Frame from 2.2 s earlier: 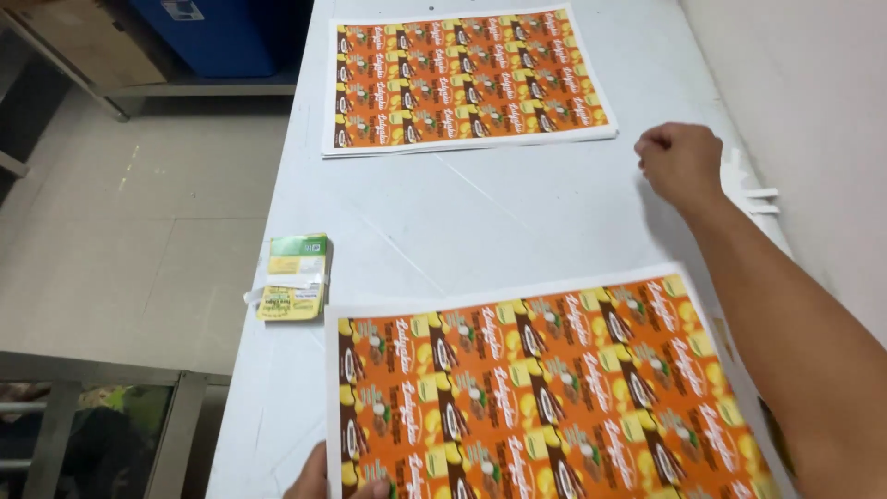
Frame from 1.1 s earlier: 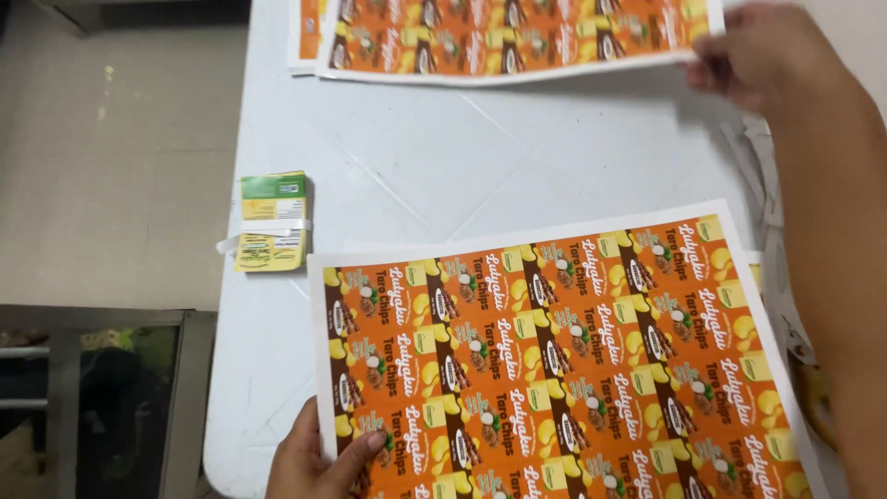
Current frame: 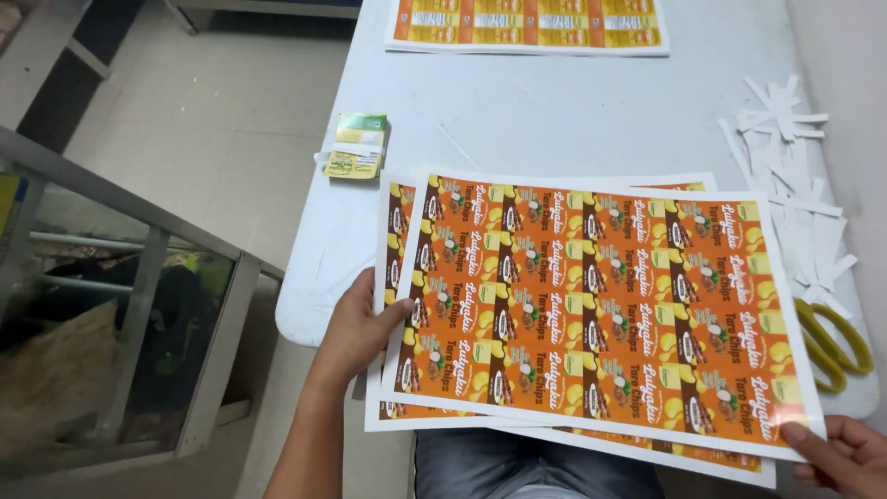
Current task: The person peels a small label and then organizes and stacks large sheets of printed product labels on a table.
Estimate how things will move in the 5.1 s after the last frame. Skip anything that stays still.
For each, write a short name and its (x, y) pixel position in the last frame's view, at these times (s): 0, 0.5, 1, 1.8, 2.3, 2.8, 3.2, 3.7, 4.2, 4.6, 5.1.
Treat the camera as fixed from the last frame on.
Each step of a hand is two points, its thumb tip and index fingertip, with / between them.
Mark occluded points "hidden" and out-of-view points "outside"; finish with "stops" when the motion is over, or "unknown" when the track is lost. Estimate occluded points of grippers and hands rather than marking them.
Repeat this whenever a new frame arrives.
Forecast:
orange Taro Chips label sheets: (534, 340) (530, 331) (570, 312) hidden hidden hidden hidden hidden hidden hidden hidden
orange Taro Chips label sheets: (593, 305) (604, 304) (595, 297) (594, 299) (582, 310) (624, 297) (640, 190) (609, 194) (601, 196) (614, 204) (744, 164)
orange nutrition label sheets: (651, 444) (651, 444) (651, 444) (651, 444) (579, 317) (495, 172) (411, 26) hidden hidden hidden hidden
left hand: (410, 300)/(402, 277) (400, 284)/(403, 273) (407, 281)/(420, 266) (431, 281)/(431, 269) (426, 292)/(426, 279) (429, 291)/(418, 276) (427, 253)/(417, 240) (421, 251)/(405, 225) (417, 246)/(415, 237) (406, 238)/(400, 237) (412, 189)/(398, 159)
right hand: (788, 427)/(794, 432) (808, 430)/(813, 429) (794, 427)/(809, 423) (784, 427)/(790, 435) (778, 409)/(772, 415) (791, 418)/(776, 408) (870, 386)/outside (801, 334)/(856, 311) (787, 363)/(818, 346) (810, 367)/(831, 328) outside

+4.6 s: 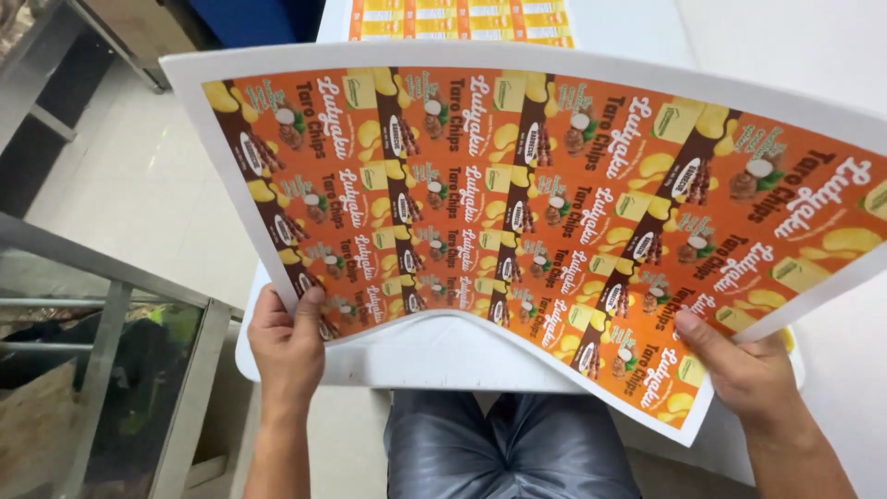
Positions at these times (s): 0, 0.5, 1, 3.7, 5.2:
orange Taro Chips label sheets: (492, 215) (578, 178) outside (604, 45) hidden
yellow nutrition label sheets: (460, 19) (460, 19) (460, 19) outside (463, 23)
left hand: (312, 289)/(307, 289) (306, 240)/(287, 214) (315, 262)/(315, 256) outside (525, 86)/(527, 98)
right hand: (680, 316)/(689, 279) (745, 255)/(727, 244) outside (745, 75)/(731, 76) (603, 96)/(599, 97)

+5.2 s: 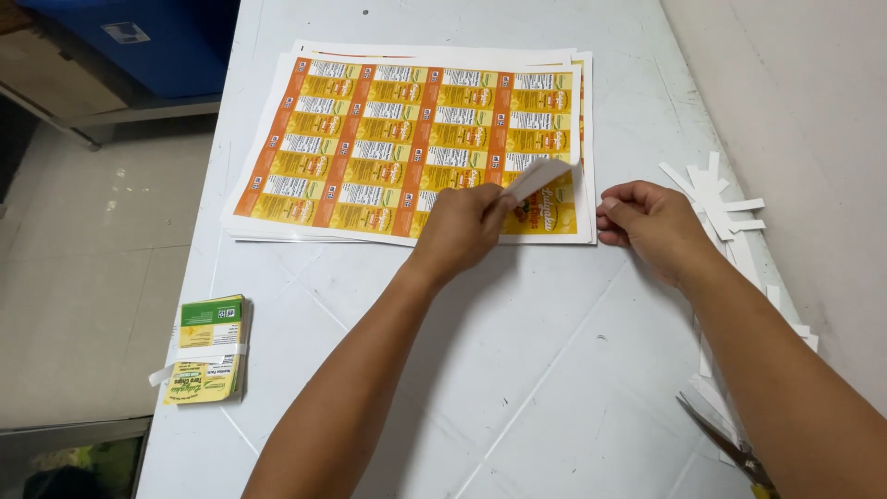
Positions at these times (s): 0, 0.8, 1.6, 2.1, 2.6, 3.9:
yellow nutrition label sheets: (413, 143) (413, 144) (554, 229) (513, 266) (559, 278) (564, 407)
left hand: (504, 202)/(509, 212) (504, 220)/(509, 225) (352, 310)/(332, 284) (339, 319)/(348, 297) (339, 356)/(330, 316) (425, 410)/(437, 355)
right hand: (608, 203)/(602, 200) (610, 212)/(597, 214) (729, 235)/(753, 219) unknown

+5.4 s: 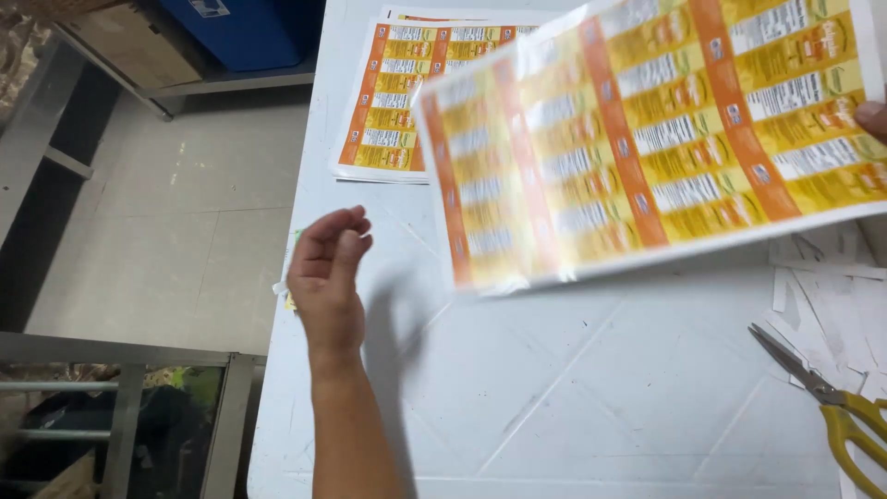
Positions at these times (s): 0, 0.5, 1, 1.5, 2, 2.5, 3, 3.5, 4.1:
yellow nutrition label sheets: (651, 139) (518, 95) (508, 82) (531, 72) (490, 76) (483, 81) (482, 83) (470, 64) (469, 81)
left hand: (359, 238)/(352, 215) (526, 242)/(516, 215) (597, 191)/(565, 146) (631, 114)/(582, 149) (625, 74)/(590, 117) (574, 146)/(560, 143) (568, 146)/(551, 142) (526, 102)/(521, 84) (537, 134)/(531, 129)
right hand: (808, 116)/(818, 109) (648, 114)/(657, 111) (655, 115)/(665, 107) (654, 63)/(633, 78) (580, 110)/(569, 94) (570, 146)/(567, 129) (565, 162)/(578, 123) (569, 180)/(585, 134) (562, 171)/(587, 134)

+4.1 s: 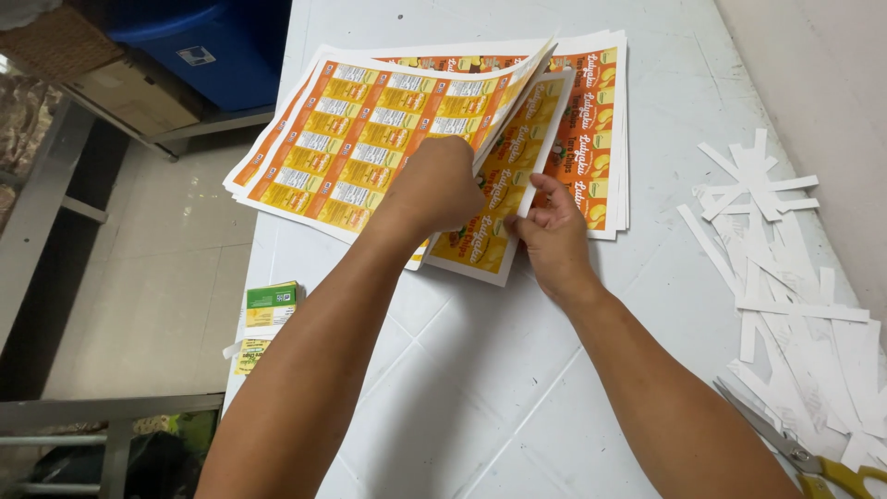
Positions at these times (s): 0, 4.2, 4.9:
yellow nutrition label sheets: (388, 146) (405, 191) (405, 191)
yellow Taro Chips label sheets: (499, 187) outside outside
left hand: (463, 194)/(462, 185) (372, 451)/(368, 453) (342, 457)/(355, 425)
right hand: (507, 219)/(533, 179) outside (564, 303)/(576, 277)

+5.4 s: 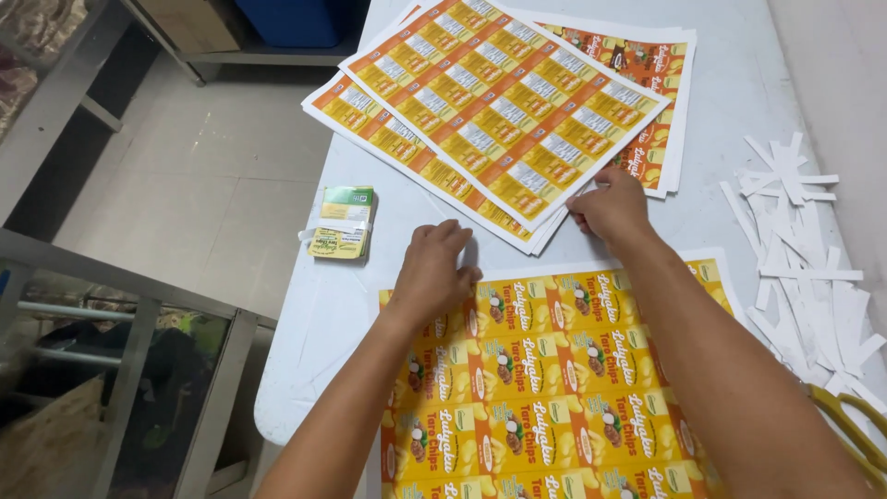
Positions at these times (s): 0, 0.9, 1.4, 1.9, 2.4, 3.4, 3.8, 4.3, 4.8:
yellow nutrition label sheets: (499, 100) (500, 93) (503, 118) stops
yellow Taro Chips label sheets: (554, 395) (554, 395) (572, 396) (527, 395) (477, 414) (467, 420) (472, 412) (456, 416) (532, 397)
left hand: (472, 271)/(471, 236) (502, 243)/(473, 209) (466, 328)/(460, 278) (405, 280)/(401, 281) (673, 392)/(642, 390) (642, 373)/(624, 395) (627, 385)/(616, 387) (658, 408)/(615, 406) (467, 382)/(461, 409)
right hand: (573, 201)/(600, 180) (550, 179)/(567, 170) (636, 229)/(649, 209) (711, 309)/(712, 288) (659, 376)/(649, 352) (635, 397)/(627, 365) (673, 381)/(671, 347) (645, 388)/(643, 353) (709, 361)/(719, 345)

